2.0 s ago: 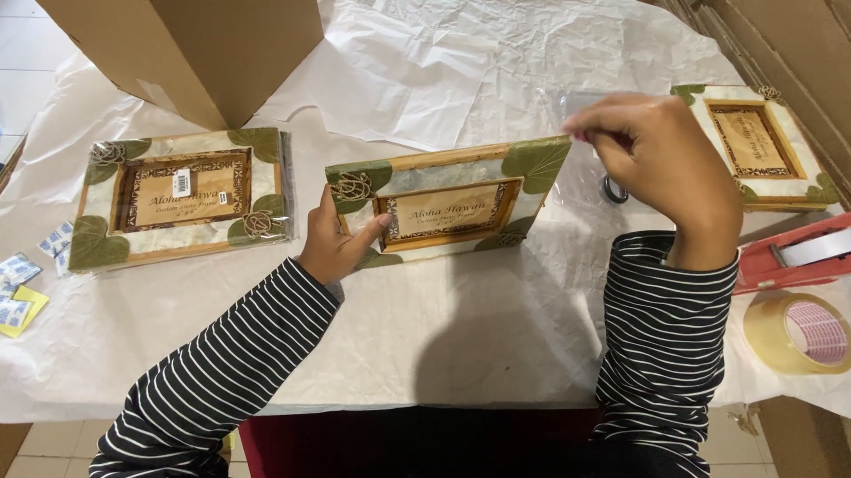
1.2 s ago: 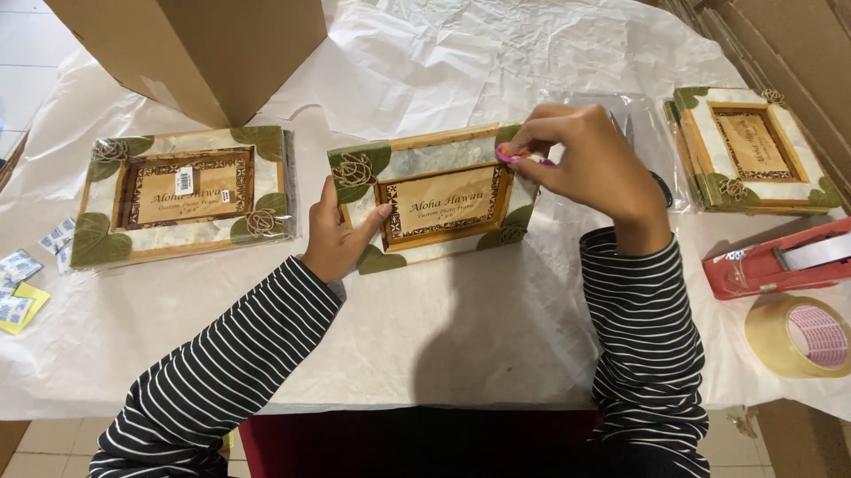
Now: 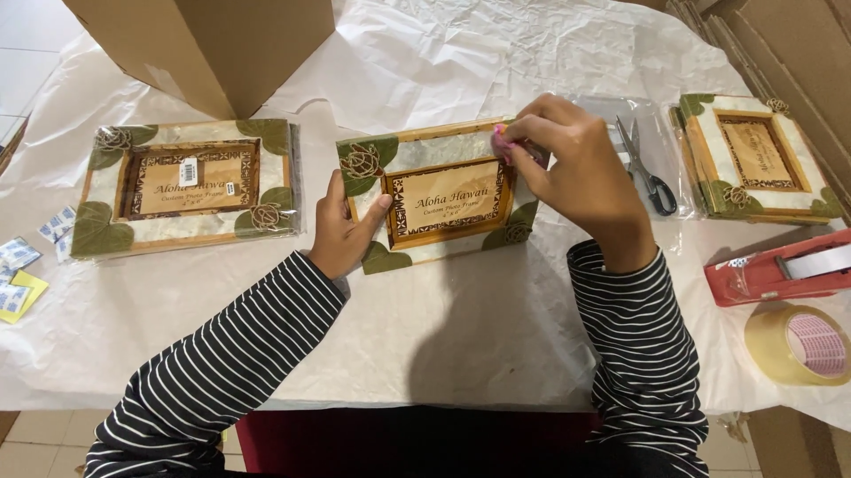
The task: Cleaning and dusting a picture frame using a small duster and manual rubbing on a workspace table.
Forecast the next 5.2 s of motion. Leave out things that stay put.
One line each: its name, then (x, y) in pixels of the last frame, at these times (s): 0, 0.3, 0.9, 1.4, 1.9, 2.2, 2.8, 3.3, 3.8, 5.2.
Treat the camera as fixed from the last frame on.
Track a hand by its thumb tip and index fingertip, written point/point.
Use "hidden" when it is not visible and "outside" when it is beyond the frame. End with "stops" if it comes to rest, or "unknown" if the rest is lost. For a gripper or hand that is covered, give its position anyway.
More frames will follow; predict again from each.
small pink and orange dusting cloth: (503, 139) (481, 143) (441, 159) (398, 175) (370, 203) (363, 233) hidden hidden (395, 216) (455, 191)
left hand: (387, 195)/(370, 178) (385, 195)/(369, 178) (391, 198)/(373, 180) (393, 204)/(375, 183) (386, 215)/(367, 195) (363, 226)/(366, 181) (374, 207)/(367, 182) (383, 202)/(371, 179) (390, 205)/(377, 180) (399, 216)/(375, 182)
right hand: (508, 150)/(500, 145) (487, 156)/(485, 152) (444, 171)/(447, 173) (409, 193)/(407, 193) (384, 223)/(380, 221) (374, 244)/(372, 248) (389, 266)/(387, 273) (412, 276)/(423, 282) (406, 246)/(389, 238) (461, 199)/(457, 188)

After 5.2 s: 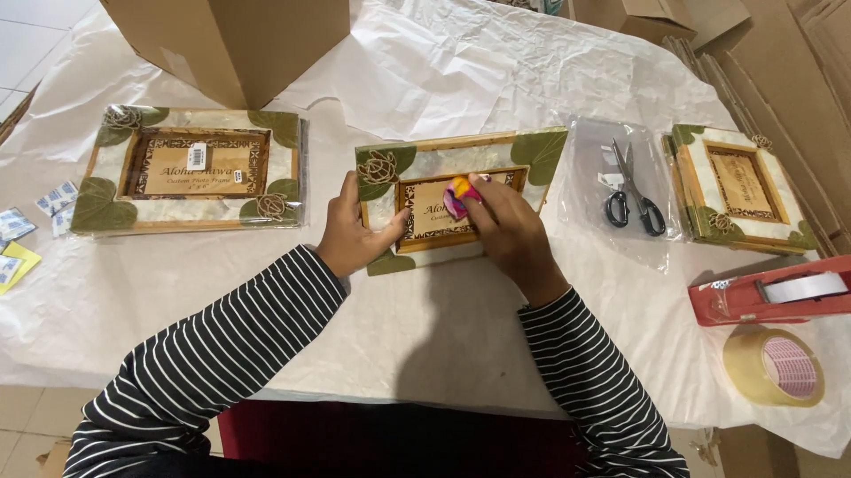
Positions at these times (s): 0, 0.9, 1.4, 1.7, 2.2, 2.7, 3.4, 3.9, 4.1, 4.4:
small pink and orange dusting cloth: (461, 195) (500, 192) (473, 229) (434, 238) (419, 229) (446, 207) (483, 209) (435, 240) (432, 243) (439, 240)
right hand: (466, 203)/(464, 192) (503, 200)/(505, 198) (477, 225)/(485, 234) (443, 244)/(444, 242) (430, 247)/(413, 229) (448, 225)/(446, 205) (488, 220)/(493, 214) (443, 260)/(436, 253) (439, 258)/(433, 253) (449, 249)/(444, 249)

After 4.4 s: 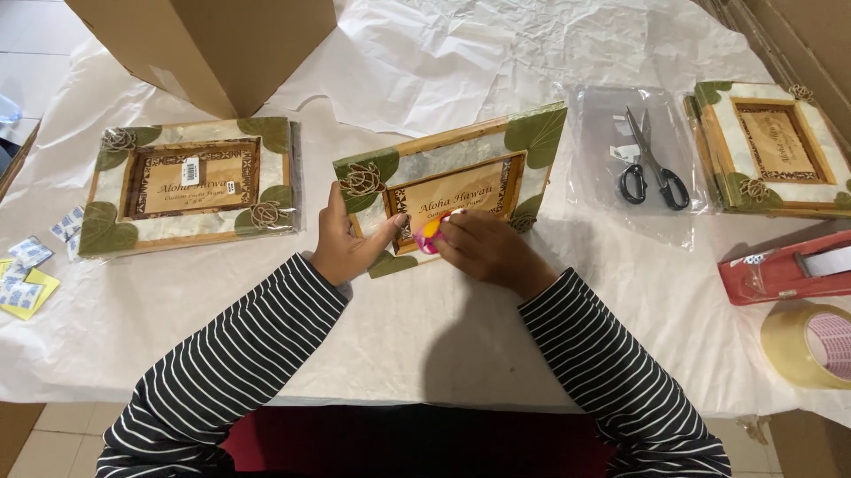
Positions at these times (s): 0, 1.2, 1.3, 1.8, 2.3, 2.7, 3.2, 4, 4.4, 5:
wooden picture frame with green leaf corners: (451, 194) (452, 194) (452, 195) (463, 208) (459, 204) (460, 204) (458, 198) (464, 202) (466, 205) (474, 211)
small pink and orange dusting cloth: (432, 234) (443, 228) (442, 231) (432, 215) (418, 248) (427, 237) (472, 193) (444, 237) (463, 215) (455, 227)
left hand: (399, 218)/(371, 182) (402, 219)/(371, 177) (403, 219)/(371, 179) (413, 242)/(365, 183) (411, 231)/(374, 191) (411, 215)/(370, 194) (406, 227)/(377, 189) (418, 224)/(387, 193) (417, 218)/(384, 201) (408, 230)/(373, 183)
right hand: (444, 242)/(437, 243) (449, 240)/(446, 233) (451, 242)/(445, 236) (432, 232)/(431, 224) (413, 259)/(416, 259) (431, 253)/(433, 249) (481, 217)/(478, 202) (446, 249)/(446, 250) (465, 231)/(464, 225) (465, 250)/(465, 233)

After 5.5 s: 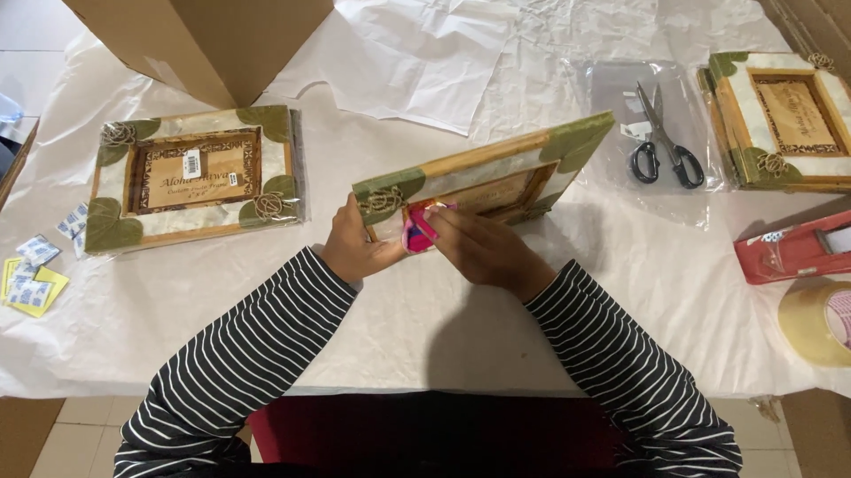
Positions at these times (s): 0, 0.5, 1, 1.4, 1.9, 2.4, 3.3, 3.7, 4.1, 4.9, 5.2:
small pink and orange dusting cloth: (422, 228) (430, 226) (430, 236) (427, 248) (467, 214) (459, 201) (452, 210) (435, 226) (435, 225) stops
left hand: (424, 232)/(364, 177) (423, 240)/(373, 174) (429, 245)/(355, 174) (421, 232)/(375, 175) (423, 212)/(362, 154) (416, 208)/(372, 155) (410, 214)/(382, 176) (413, 212)/(378, 171) (416, 212)/(385, 170) (419, 207)/(383, 173) (416, 214)/(379, 175)
right hand: (433, 241)/(428, 231) (449, 239)/(442, 232) (449, 245)/(447, 238) (432, 248)/(434, 249) (474, 225)/(478, 223) (467, 210)/(465, 206) (464, 222)/(461, 220) (444, 238)/(448, 238) (444, 241)/(450, 239) (447, 236)/(453, 241) (448, 234)/(452, 237)

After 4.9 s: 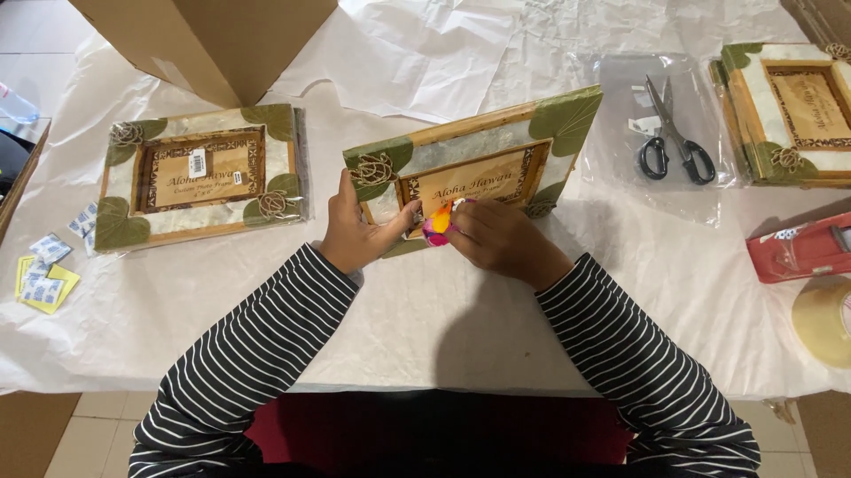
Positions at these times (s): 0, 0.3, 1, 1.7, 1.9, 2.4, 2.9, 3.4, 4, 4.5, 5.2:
small pink and orange dusting cloth: (441, 222) (444, 219) (502, 159) (476, 198) (458, 207) (448, 209) (445, 215) (446, 215) (434, 216) (430, 219) (428, 224)
left hand: (420, 201)/(382, 167) (417, 208)/(380, 169) (409, 203)/(378, 166) (413, 202)/(379, 162) (424, 217)/(382, 163) (427, 229)/(381, 164) (424, 235)/(377, 164) (432, 238)/(383, 166) (426, 231)/(379, 169) (423, 230)/(379, 172) (416, 211)/(380, 170)
right hand: (450, 230)/(455, 235) (451, 228)/(455, 231) (500, 170)/(503, 168) (475, 204)/(486, 206) (462, 217)/(463, 215) (439, 247)/(438, 219) (442, 234)/(438, 228) (442, 239)/(439, 228) (438, 237)/(426, 237) stops

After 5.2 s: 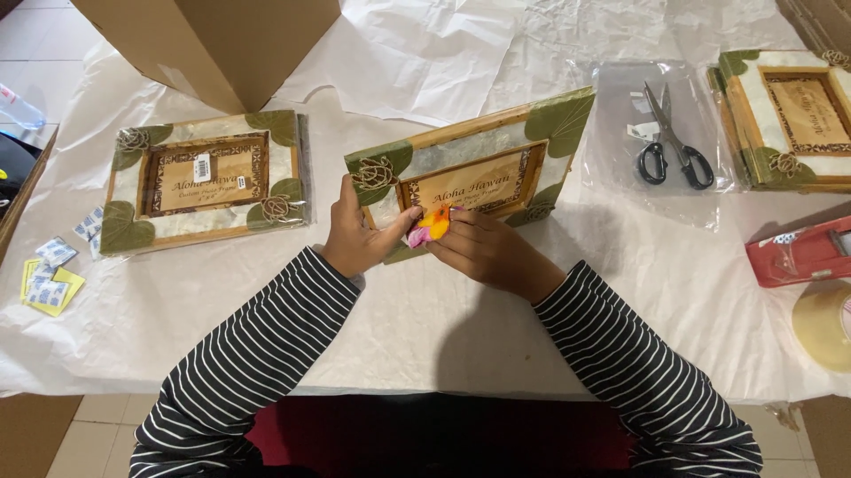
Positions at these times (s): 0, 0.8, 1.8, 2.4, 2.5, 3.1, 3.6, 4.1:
small pink and orange dusting cloth: (429, 227) (434, 227) (491, 183) (500, 183) (495, 189) (442, 223) (467, 207) (527, 155)
left hand: (418, 214)/(383, 174) (415, 218)/(385, 179) (411, 216)/(383, 175) (405, 204)/(373, 160) stops
right hand: (438, 246)/(426, 245) (441, 250)/(429, 248) (478, 196)/(479, 198) (500, 195)/(511, 205) (497, 203)/(505, 210) (446, 244)/(432, 240) (461, 222)/(461, 223) (509, 173)/(513, 189)

